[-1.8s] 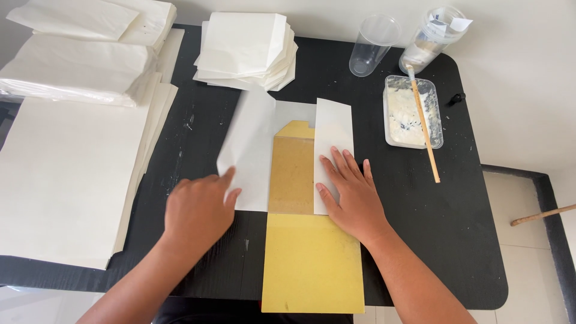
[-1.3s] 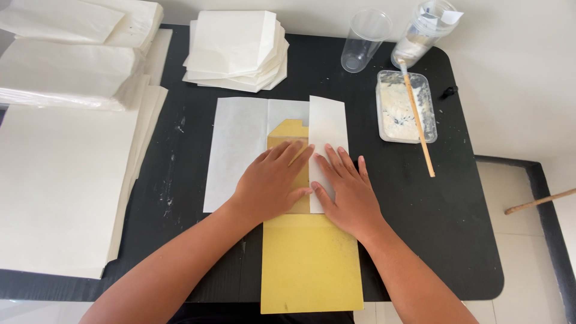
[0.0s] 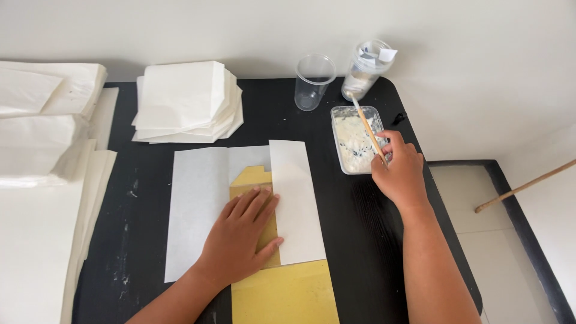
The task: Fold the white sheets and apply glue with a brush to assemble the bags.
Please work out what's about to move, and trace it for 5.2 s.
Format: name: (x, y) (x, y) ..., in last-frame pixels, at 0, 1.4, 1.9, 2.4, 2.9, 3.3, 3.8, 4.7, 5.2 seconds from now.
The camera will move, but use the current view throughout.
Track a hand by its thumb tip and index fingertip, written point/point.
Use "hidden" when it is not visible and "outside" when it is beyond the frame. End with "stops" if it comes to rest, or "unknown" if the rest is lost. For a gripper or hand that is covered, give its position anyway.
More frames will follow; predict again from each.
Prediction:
wooden-handled glue brush: (370, 133) (424, 155) (425, 155) (419, 158) (414, 153) (424, 144) (427, 140) (432, 138) (426, 139)
right hand: (380, 160)/(377, 138) (376, 146)/(383, 142) (378, 149)/(385, 142) (373, 149)/(382, 137) (370, 145)/(375, 138) (381, 142)/(383, 137) (384, 144)/(390, 130) (387, 145)/(388, 139) (381, 145)/(382, 142)

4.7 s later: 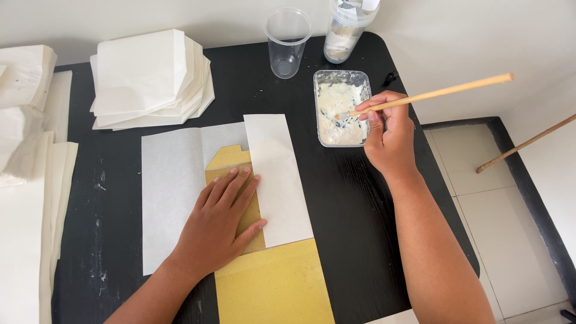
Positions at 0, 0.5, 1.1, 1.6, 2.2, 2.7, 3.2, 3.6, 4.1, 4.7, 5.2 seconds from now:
wooden-handled glue brush: (423, 96) (416, 98) (453, 87) (394, 101) (262, 93) (254, 105) (255, 102) (251, 101) (239, 106) (232, 129) (192, 176)
left hand: (264, 221)/(259, 177) (264, 222)/(258, 178) (264, 221)/(258, 178) (263, 223)/(257, 179) (263, 227)/(255, 183) (215, 200)/(222, 175) (211, 213)/(202, 176) (211, 203)/(207, 176) (210, 202)/(207, 176) (155, 183)/(159, 172) (148, 183)/(144, 169)
right hand: (372, 109)/(373, 102) (366, 110)/(367, 106) (398, 98)/(404, 95) (374, 107)/(377, 101) (234, 99)/(240, 92) (241, 107)/(236, 103) (239, 105)/(236, 101) (239, 103)/(233, 98) (229, 105)/(224, 101) (196, 138)/(207, 127) (155, 220)/(153, 209)

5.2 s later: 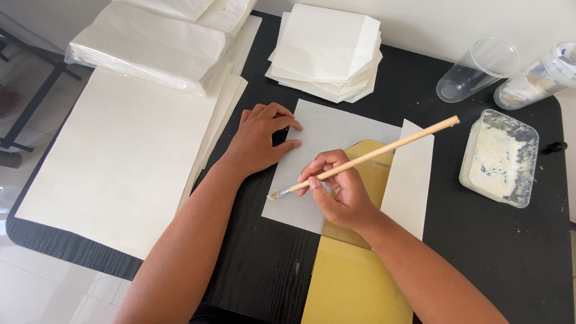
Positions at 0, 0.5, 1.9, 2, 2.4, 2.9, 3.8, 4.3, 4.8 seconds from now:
wooden-handled glue brush: (364, 158) (356, 167) (364, 150) (359, 152) (352, 155) (357, 152) (366, 135) (372, 145) (354, 153)
right hand: (310, 181)/(313, 170) (302, 189)/(302, 177) (313, 172)/(316, 160) (311, 175)/(314, 162) (307, 181)/(307, 167) (310, 176)/(313, 163) (324, 152)/(330, 149) (321, 159)/(329, 152) (309, 179)/(312, 166)

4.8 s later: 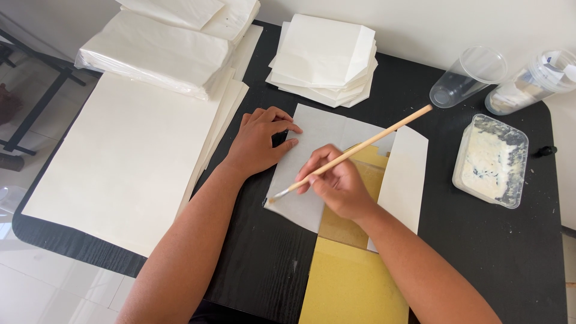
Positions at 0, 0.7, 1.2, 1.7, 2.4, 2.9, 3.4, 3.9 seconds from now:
wooden-handled glue brush: (350, 153) (373, 151) (363, 164) (366, 168) (404, 175) (460, 163) (381, 88) (349, 98)
left hand: (295, 141)/(298, 133) (295, 143)/(298, 133) (294, 141)/(297, 133) (287, 135)/(297, 134) (274, 130)/(296, 135) (347, 247)/(351, 186) (350, 258)/(356, 197) (351, 259)/(357, 194)
right hand: (307, 178)/(309, 166) (321, 162)/(330, 157) (309, 175)/(315, 167) (314, 178)/(317, 177) (343, 154)/(351, 157) (411, 129)/(427, 126) (314, 122)/(319, 121) (300, 131)/(304, 131)

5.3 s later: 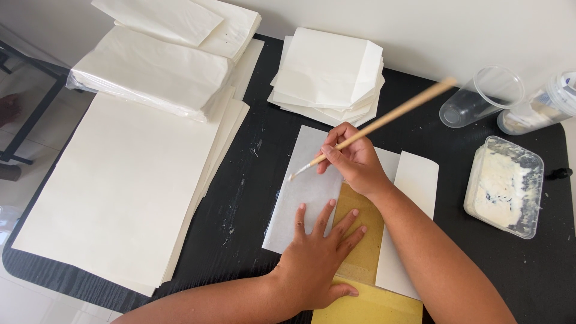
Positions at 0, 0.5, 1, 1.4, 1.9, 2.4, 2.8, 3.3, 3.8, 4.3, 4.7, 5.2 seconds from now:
wooden-handled glue brush: (372, 128) (361, 119) (378, 118) (367, 132) (396, 135) (380, 117) (390, 129) (382, 136) (385, 168) (387, 159) (390, 154) (389, 146)
right hand: (324, 147)/(327, 148) (316, 136)/(328, 144) (325, 134)/(335, 141) (316, 158)/(321, 154) (329, 139)/(334, 137) (320, 135)/(328, 136) (327, 142)/(337, 137) (323, 152)/(327, 154) (329, 153)/(333, 157) (320, 156)/(330, 159) (326, 142)/(334, 142) (325, 138)/(333, 143)

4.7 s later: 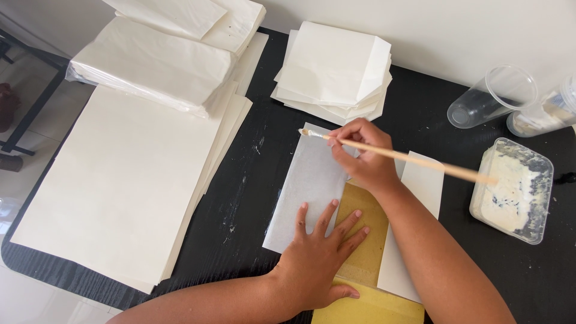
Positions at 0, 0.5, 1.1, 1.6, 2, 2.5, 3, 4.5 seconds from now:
wooden-handled glue brush: (396, 156) (395, 148) (399, 151) (392, 168) (400, 169) (407, 229) outside outside
right hand: (330, 142)/(338, 142) (330, 138)/(338, 143) (331, 140)/(339, 136) (326, 150)/(329, 146) (326, 155)/(332, 156) (316, 203)/(326, 196) outside (556, 201)/(566, 191)

